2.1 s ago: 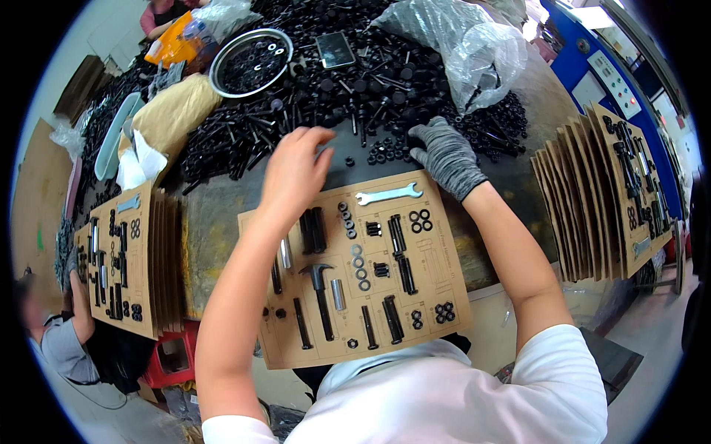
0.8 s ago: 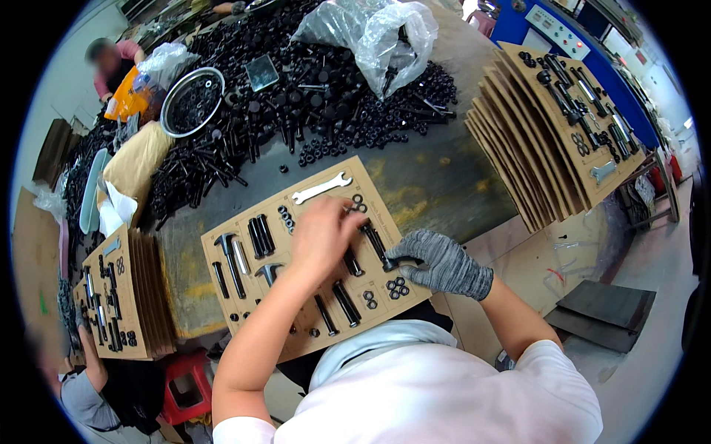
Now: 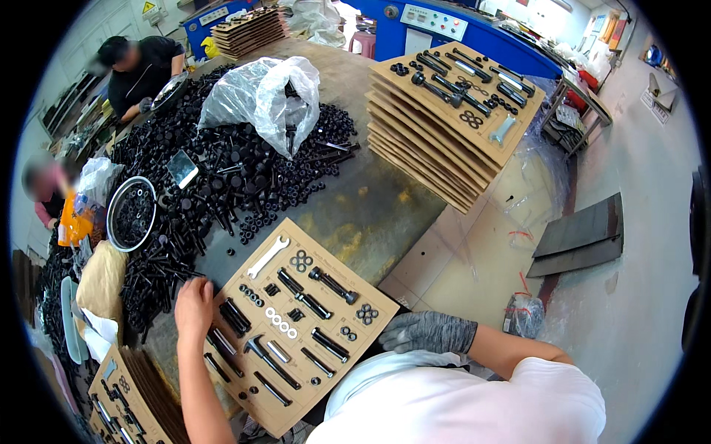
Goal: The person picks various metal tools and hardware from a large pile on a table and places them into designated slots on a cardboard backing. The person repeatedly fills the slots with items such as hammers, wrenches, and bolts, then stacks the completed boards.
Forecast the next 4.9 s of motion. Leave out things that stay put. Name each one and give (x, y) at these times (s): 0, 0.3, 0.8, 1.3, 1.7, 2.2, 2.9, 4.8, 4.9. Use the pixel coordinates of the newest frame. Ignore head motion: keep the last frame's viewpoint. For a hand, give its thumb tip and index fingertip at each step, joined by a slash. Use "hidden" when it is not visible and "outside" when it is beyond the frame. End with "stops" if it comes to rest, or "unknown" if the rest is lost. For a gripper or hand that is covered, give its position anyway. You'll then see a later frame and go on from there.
cardboard hardware board: (291, 325) (289, 326) (282, 309) (403, 115) (470, 68) (474, 82) stops
cardboard hardware board: (120, 405) (120, 405) (120, 405) (120, 405) (120, 405) (120, 405) (120, 405) (155, 398) (160, 395)
left hand: (210, 284)/(206, 279) (203, 300)/(203, 304) (182, 286)/(187, 293) (288, 66)/(286, 81) (399, 26)/(394, 34) (411, 41)/(402, 44) (345, 45)/(340, 45) outside outside
right hand: (398, 337)/(383, 330) (359, 356)/(346, 349) (384, 337)/(359, 319) (543, 134)/(528, 117) (558, 78)/(551, 76) (552, 93)/(547, 91) (561, 91)/(556, 100) (109, 332)/(106, 330) (116, 327)/(111, 326)

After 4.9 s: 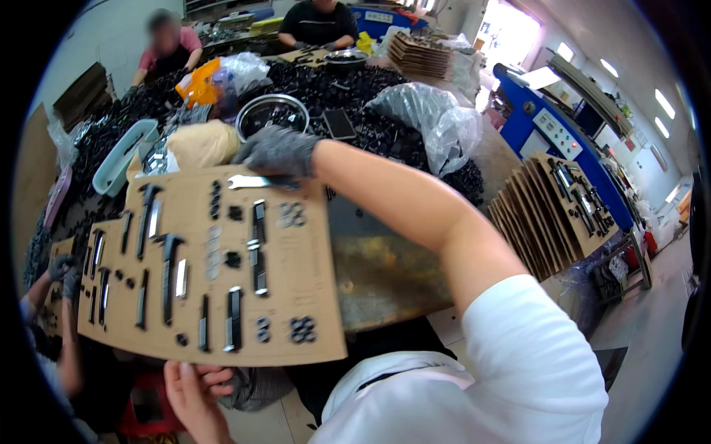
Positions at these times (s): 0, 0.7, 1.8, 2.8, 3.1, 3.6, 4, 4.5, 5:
cardboard hardware board: (222, 264) (365, 300) stops
bunch of black bolts: hidden hidden (276, 201) (334, 254) (335, 257) (342, 259) stops
bunch of black bolts: hidden hidden (325, 157) (334, 218) (345, 248) (352, 256) stops
black knob bolt: hidden hidden hidden hidden hidden hidden hidden (345, 171) (425, 260)
black knob bolt: hidden hidden hidden hidden hidden hidden hidden (363, 166) (445, 188)
left hand: (182, 361)/(191, 354) (367, 371)/(378, 378) (279, 203)/(283, 184) (337, 272)/(345, 262) (344, 275)/(346, 271) (350, 273)/(345, 215) (345, 242)/(342, 207) (353, 179)/(341, 172) (435, 258)/(433, 243)
right hand: (253, 170)/(238, 166) (393, 232)/(383, 229) (330, 160)/(331, 154) (339, 216)/(336, 212) (343, 234)/(341, 228) (356, 245)/(348, 232) (372, 217)/(365, 206) (369, 176)/(370, 168) (444, 194)/(444, 180)

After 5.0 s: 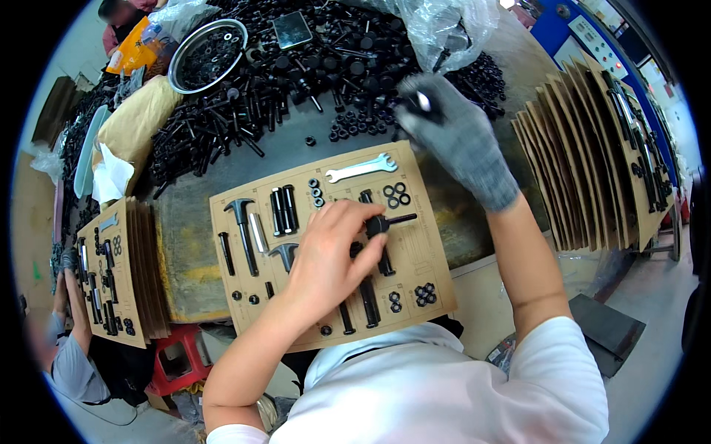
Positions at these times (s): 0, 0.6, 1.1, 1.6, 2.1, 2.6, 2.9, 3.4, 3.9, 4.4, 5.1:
cardboard hardware board: (108, 272) (108, 272) (108, 272) (108, 272) (108, 272) (108, 272) (118, 291) (116, 291) (116, 282) (208, 248) (322, 247)
black knob bolt: (387, 222) (407, 233) (406, 234) (409, 245) (409, 245) (409, 245) (409, 245) (409, 245) (409, 245) hidden hidden
black knob bolt: (420, 103) (421, 256) (415, 256) (420, 266) (420, 266) (420, 266) (420, 266) (420, 266) (420, 266) (420, 266) hidden
left hand: (379, 240)/(377, 213) (399, 226)/(401, 218) (395, 228)/(398, 216) (358, 223)/(380, 205) (337, 239)/(353, 217) (133, 376)/(130, 371) (115, 351)/(115, 346) (105, 361)/(100, 353) (84, 361)/(77, 341) (120, 250)/(121, 219) (242, 171)/(274, 149)
right hand: (405, 119)/(407, 93) (438, 284)/(432, 261) (428, 281)/(423, 264) (448, 266)/(440, 253) (450, 292)/(438, 286) (118, 260)/(113, 255) (97, 232)/(100, 227) (99, 213)/(101, 216) (98, 199)/(111, 182) (296, 287)/(290, 275) (345, 360)/(328, 361)

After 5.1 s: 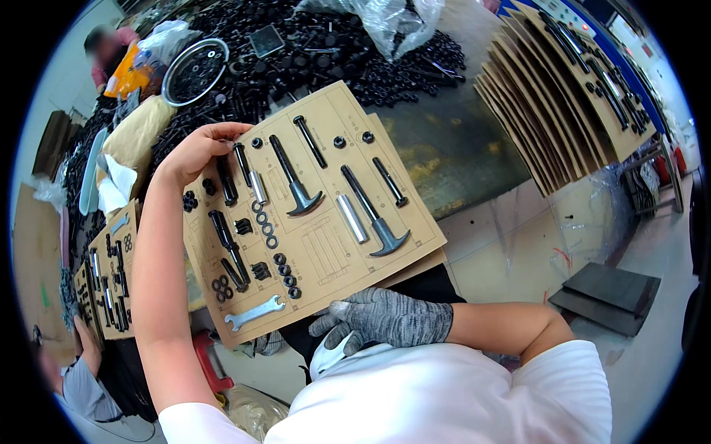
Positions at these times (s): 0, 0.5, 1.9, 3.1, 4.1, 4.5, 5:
cardboard hardware board: (306, 213) (326, 216) (317, 233) stops
bunch of black bolts: hidden hidden hidden hidden (220, 123) (213, 128) (325, 256)
bunch of black bolts: hidden hidden hidden hidden (258, 90) (272, 121) (273, 140)
left hand: (229, 150)/(255, 130) (263, 147)/(287, 135) (238, 198)/(233, 187) (278, 208)/(280, 190) (223, 133)/(215, 123) (216, 132)/(211, 131) (328, 268)/(307, 248)
right hand: (330, 307)/(317, 316) (342, 306)/(332, 318) (353, 141)/(348, 127) (291, 133)/(289, 127) (264, 93)/(261, 87) (286, 123)/(268, 118) (283, 156)/(261, 134)

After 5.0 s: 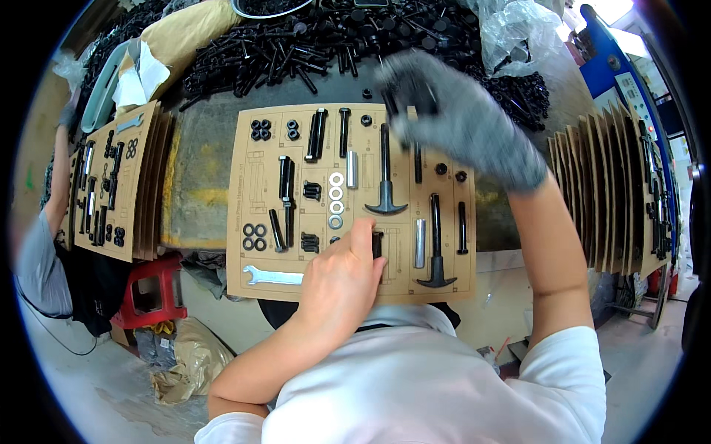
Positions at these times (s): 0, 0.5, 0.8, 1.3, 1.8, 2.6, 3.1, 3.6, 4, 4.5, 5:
bunch of black bolts: (377, 244) (372, 249) (374, 246) (380, 247) (382, 256) (383, 270) stops
bunch of black bolts: (400, 100) (388, 259) (390, 262) (396, 255) (395, 253) (397, 270) stops
black knob bolt: hidden hidden hidden hidden hidden hidden hidden (310, 6) (264, 13) (243, 173) (251, 172)
black knob bolt: hidden hidden hidden hidden hidden hidden hidden hidden (356, 2) (249, 142) (253, 204)
left hand: (379, 259)/(368, 231) (372, 299)/(376, 287) (389, 299)/(397, 287) (378, 299)/(386, 275) (381, 293)/(387, 220) (363, 188)/(360, 149) (374, 184)/(374, 144) (305, 23)/(309, 6) (263, 21)/(261, 4) (223, 168)/(228, 153) (230, 169)/(234, 157)
right hand: (399, 123)/(383, 84) (397, 303)/(388, 279) (417, 248)/(407, 217) (400, 239)/(401, 223) (411, 245)/(411, 223) (435, 210)/(433, 199) (451, 200)/(450, 191) (383, 25)/(368, 16) (356, 2)/outside (250, 171)/(250, 143) (245, 225)/(248, 211)

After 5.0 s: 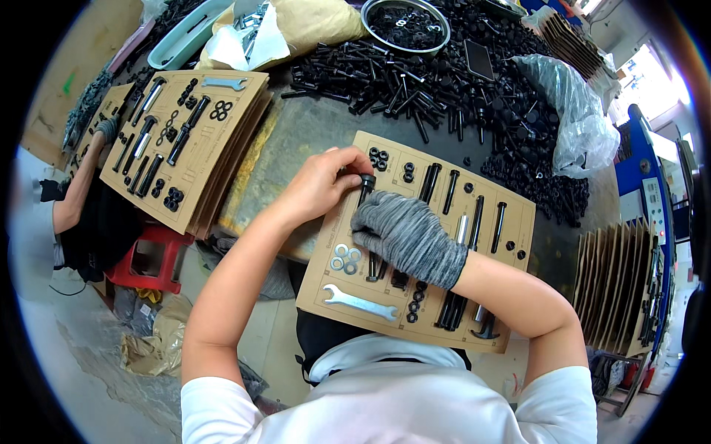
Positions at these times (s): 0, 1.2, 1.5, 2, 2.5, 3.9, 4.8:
cardboard hardware board: (178, 142) (178, 142) (178, 142) hidden hidden (146, 127) (400, 257)
black knob bolt: (366, 189) (370, 205) (370, 205) (370, 205) (370, 205) hidden hidden
black knob bolt: (360, 220) (365, 236) (365, 236) (365, 236) (365, 236) hidden hidden
left hand: (355, 179)/(365, 170) (365, 303)/(348, 293) (162, 290)/(155, 282) (120, 253)/(119, 245) (102, 206)/(108, 205) (81, 179)/(92, 185) (337, 350)/(355, 355)
right hand: (359, 239)/(363, 226) (403, 248)/(395, 228) (353, 165)/(348, 153) (204, 50)/(204, 46) (217, 64)/(212, 67) (192, 43)/(192, 38) (500, 194)/(490, 181)

